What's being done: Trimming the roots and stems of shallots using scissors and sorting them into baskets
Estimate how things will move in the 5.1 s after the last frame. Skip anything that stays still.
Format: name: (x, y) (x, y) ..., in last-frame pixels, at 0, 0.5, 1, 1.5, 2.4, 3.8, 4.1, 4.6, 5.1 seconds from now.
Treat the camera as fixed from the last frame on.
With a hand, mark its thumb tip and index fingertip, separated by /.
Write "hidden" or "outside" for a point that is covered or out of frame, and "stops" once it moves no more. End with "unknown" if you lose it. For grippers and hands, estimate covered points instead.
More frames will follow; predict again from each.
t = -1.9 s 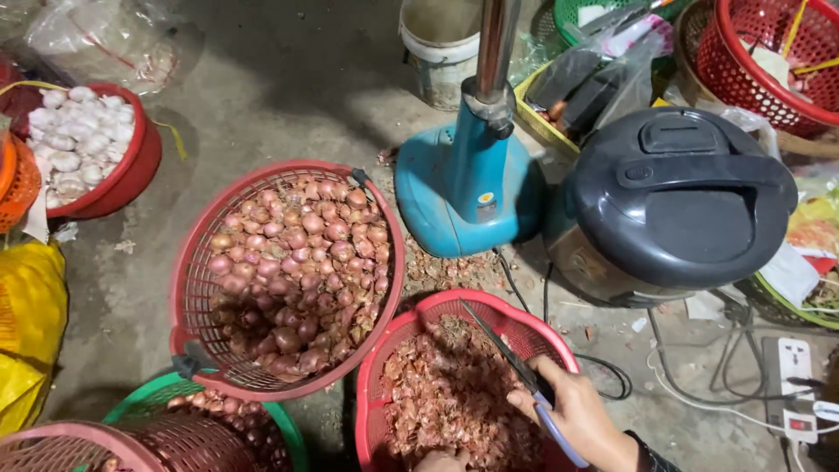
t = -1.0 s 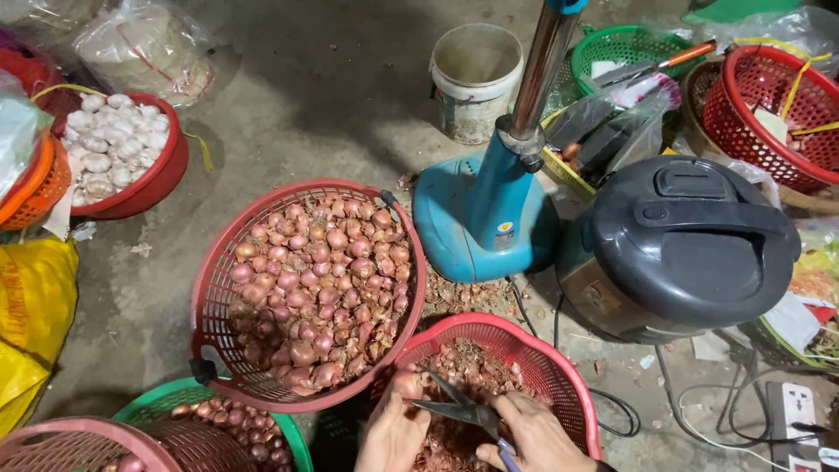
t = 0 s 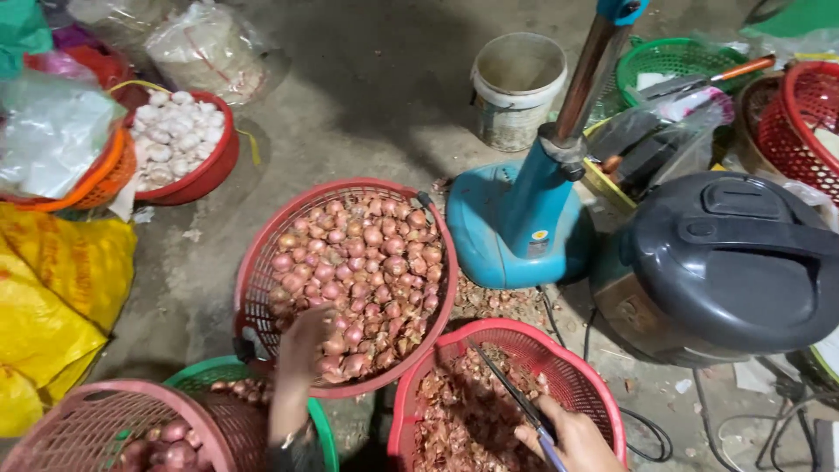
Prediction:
scissors with purple handles: (528, 410) (515, 411) (499, 415) (498, 420) (497, 420) (502, 416) stops
copper-skinned shallot: hidden (345, 332) (435, 389) (451, 412) (442, 400) (447, 397) (446, 401) (450, 410) (443, 392)
left hand: (335, 326)/(340, 334) (359, 333)/(359, 332) (443, 405)/(440, 371) (461, 424)/(448, 424) (424, 398)/(444, 396) (454, 412)/(436, 381) (453, 418)/(438, 384) (449, 417)/(451, 392) (453, 414)/(435, 377)
right hand: (516, 433)/(538, 427) (506, 436)/(526, 427) (490, 450)/(513, 405) (491, 450)/(519, 426) (493, 457)/(515, 422) (495, 447)/(518, 420) (498, 445)/(524, 427) (496, 458)/(523, 427) (499, 448)/(523, 423)

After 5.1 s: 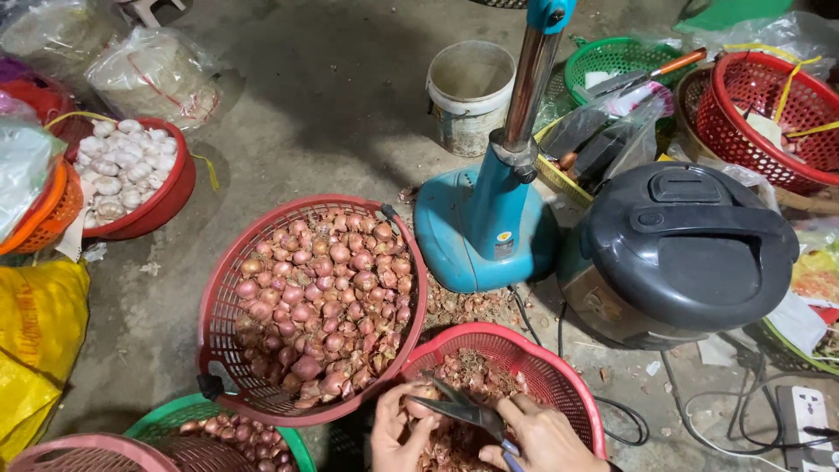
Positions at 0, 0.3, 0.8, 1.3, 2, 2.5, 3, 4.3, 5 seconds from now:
scissors with purple handles: (481, 416) (489, 415) (470, 426) (500, 400) (494, 409) (471, 419) (498, 410) (493, 407) (476, 411)
copper-skinned shallot: (421, 400) (403, 398) (431, 429) hidden hidden hidden hidden hidden hidden
purple-pink shallot: hidden hidden hidden hidden (368, 360) (416, 412) (410, 399) hidden hidden
left hand: (433, 421)/(412, 386) (419, 418)/(402, 382) (448, 438)/(448, 416) (321, 346)/(332, 345) (365, 371)/(376, 343) (436, 421)/(431, 390) (415, 416)/(420, 383) (304, 363)/(308, 367) (377, 403)/(383, 368)
right hand: (480, 450)/(502, 421) (482, 445)/(509, 430) (468, 458)/(488, 417) (493, 430)/(514, 411) (487, 438)/(512, 423) (468, 455)/(487, 408) (485, 437)/(511, 426) (485, 435)/(509, 422) (472, 442)/(486, 408)

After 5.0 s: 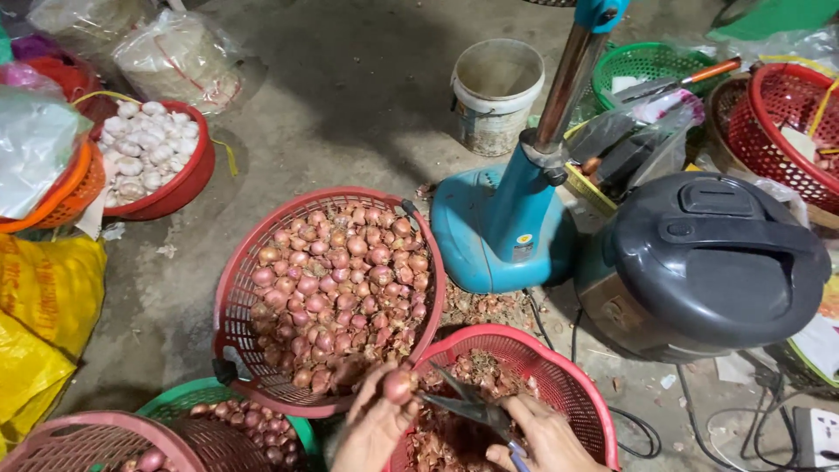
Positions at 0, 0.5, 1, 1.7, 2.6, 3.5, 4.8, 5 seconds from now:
scissors with purple handles: (489, 416) (489, 424) (505, 407) (496, 413) (483, 420) stops
pink shallot: (399, 385) (433, 415) hidden hidden hidden hidden hidden hidden
small pink shallot: hidden hidden hidden (364, 358) (434, 414) (425, 399) (425, 405) (425, 412)
left hand: (391, 402)/(397, 367) (423, 421)/(433, 396) (310, 344)/(305, 352) (353, 345)/(374, 342) (444, 424)/(447, 398) (434, 416)/(424, 376) (438, 422)/(437, 404) (440, 423)/(441, 406)
right hand: (484, 448)/(499, 414) (483, 454)/(507, 437) (496, 434)/(518, 420) (484, 439)/(506, 426) (478, 453)/(503, 424) (480, 453)/(502, 411) (480, 462)/(500, 423) (479, 459)/(502, 429)

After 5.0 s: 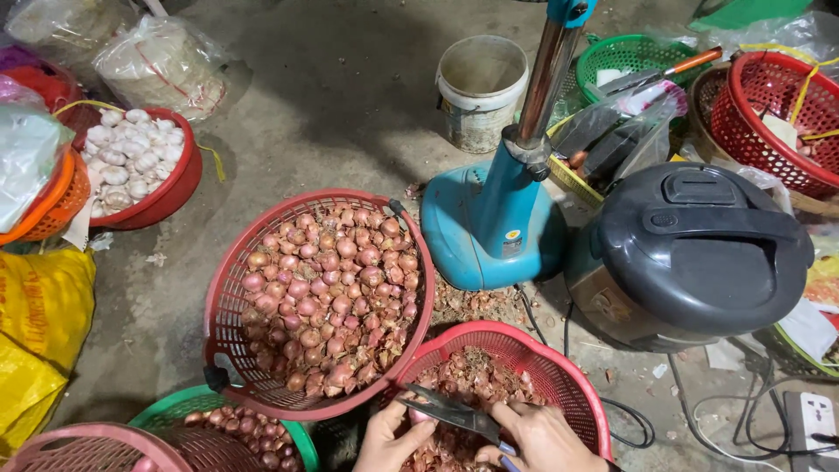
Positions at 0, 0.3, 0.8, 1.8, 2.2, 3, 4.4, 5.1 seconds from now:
scissors with purple handles: (477, 421) (482, 419) (495, 413) (477, 429) (496, 415) (510, 414) (508, 405) (489, 416)
small pink shallot: (419, 412) (418, 407) (396, 397) (432, 425) hidden hidden hidden hidden
shallot with loose papery skin: hidden hidden hidden hidden hidden hidden (385, 323) (439, 410)
left hand: (435, 422)/(435, 405) (436, 424)/(424, 391) (414, 408)/(404, 374) (423, 406)/(459, 390) (396, 409)/(404, 415) (323, 388)/(330, 370) (382, 317)/(393, 308) (456, 417)/(464, 398)
right hand: (474, 457)/(497, 425) (478, 454)/(501, 423) (484, 444)/(510, 427) (481, 459)/(491, 430) (484, 440)/(512, 430) (498, 435)/(520, 426) (500, 436)/(515, 411) (482, 451)/(505, 412)

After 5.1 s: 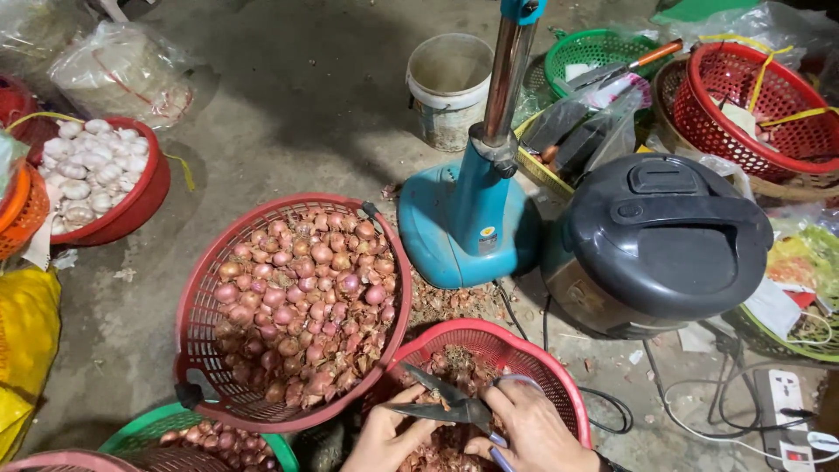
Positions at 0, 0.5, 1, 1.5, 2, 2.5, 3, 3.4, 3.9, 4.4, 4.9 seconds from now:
scissors with purple handles: (469, 412) (489, 401) (487, 406) (486, 406) (468, 407) (485, 398) (486, 398) (479, 413) (472, 418) stops
shallot with loose papery skin: (419, 409) (423, 410) (416, 396) (401, 412) (435, 406) (453, 414) (449, 424) (421, 412) (432, 423) (418, 406) (414, 402)
left hand: (436, 415)/(444, 396) (424, 406)/(433, 402) (393, 389)/(404, 392) (400, 402)/(407, 404) (418, 383)/(432, 377) (449, 418)/(461, 393) (435, 411)/(456, 392) (429, 427)/(425, 401) (424, 426)/(433, 391) (437, 418)/(418, 386) (429, 405)/(410, 380)
right hand: (463, 447)/(485, 406) (476, 432)/(502, 406) (477, 438)/(505, 421) (474, 432)/(501, 421) (441, 430)/(443, 396) (461, 408)/(463, 404) (460, 414)/(465, 397) (475, 442)/(490, 419) (470, 451)/(498, 428) (470, 446)/(496, 415) (467, 454)/(490, 416)

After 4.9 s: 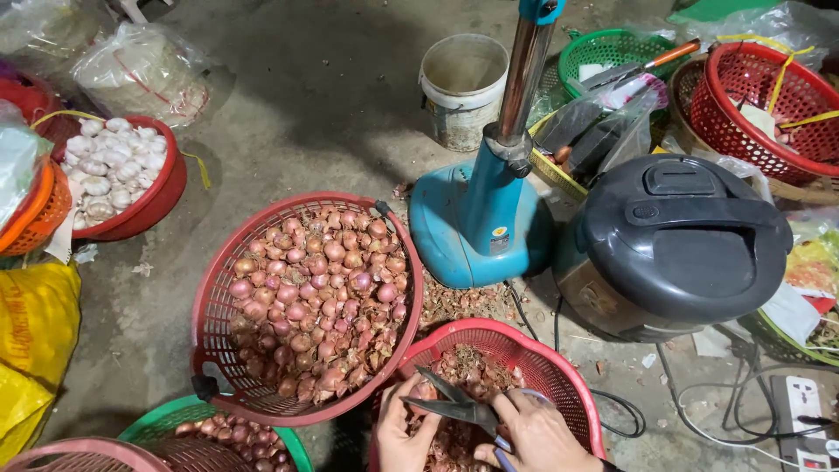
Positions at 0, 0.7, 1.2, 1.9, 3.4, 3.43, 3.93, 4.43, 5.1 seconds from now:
scissors with purple handles: (477, 413) (487, 414) (478, 424) (502, 407) (486, 407) (482, 408) (474, 411) (465, 414) (497, 400)
shallot with loose papery skin: (421, 400) (409, 395) (438, 425) hidden hidden hidden hidden hidden hidden
brownish-pink shallot: hidden hidden hidden (338, 365) (409, 405) (409, 407) (424, 414) (419, 404) hidden
left hand: (436, 403)/(417, 378) (421, 416)/(407, 381) (445, 435)/(448, 410) (346, 381)/(345, 350) (405, 420)/(410, 382) (403, 418)/(411, 381) (407, 413)/(425, 399) (404, 418)/(414, 394) (306, 393)/(275, 384)
right hand: (473, 453)/(496, 416) (484, 448)/(506, 425) (475, 458)/(492, 422) (494, 431)/(516, 418) (475, 436)/(500, 422) (476, 438)/(499, 424) (473, 440)/(495, 425) (463, 454)/(474, 396) (485, 426)/(508, 412)

